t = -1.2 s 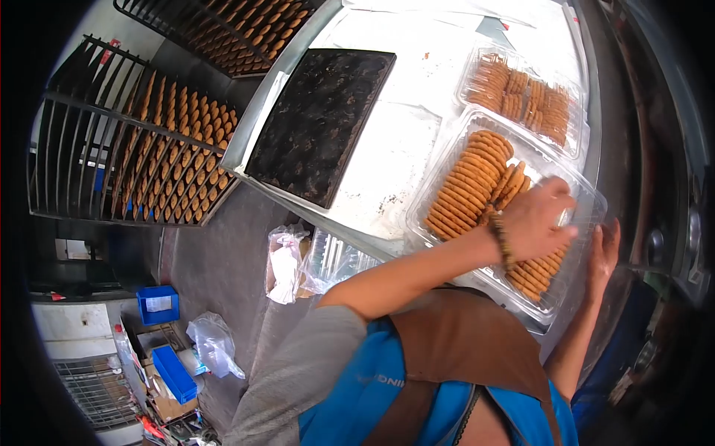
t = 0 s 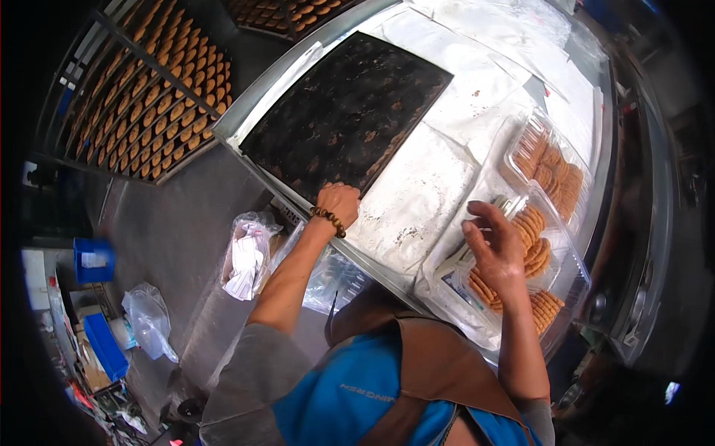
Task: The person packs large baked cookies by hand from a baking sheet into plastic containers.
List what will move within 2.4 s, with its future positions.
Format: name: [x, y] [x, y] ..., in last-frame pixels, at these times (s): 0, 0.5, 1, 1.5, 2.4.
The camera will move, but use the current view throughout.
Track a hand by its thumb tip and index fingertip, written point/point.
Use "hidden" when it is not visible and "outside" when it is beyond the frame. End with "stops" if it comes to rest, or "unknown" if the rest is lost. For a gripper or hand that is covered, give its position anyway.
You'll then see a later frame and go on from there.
empty black baking sheet: [346, 117] [325, 103] [394, 94] [649, 284] [564, 390]
left hand: [357, 203]/[350, 202] [375, 176]/[363, 173] [311, 133]/[315, 120] [649, 303]/[653, 299] [596, 384]/[617, 381]
right hand: [466, 226]/[471, 207] [378, 142]/[380, 144] [523, 122]/[510, 116] [622, 377]/[618, 372] [544, 400]/[549, 399]

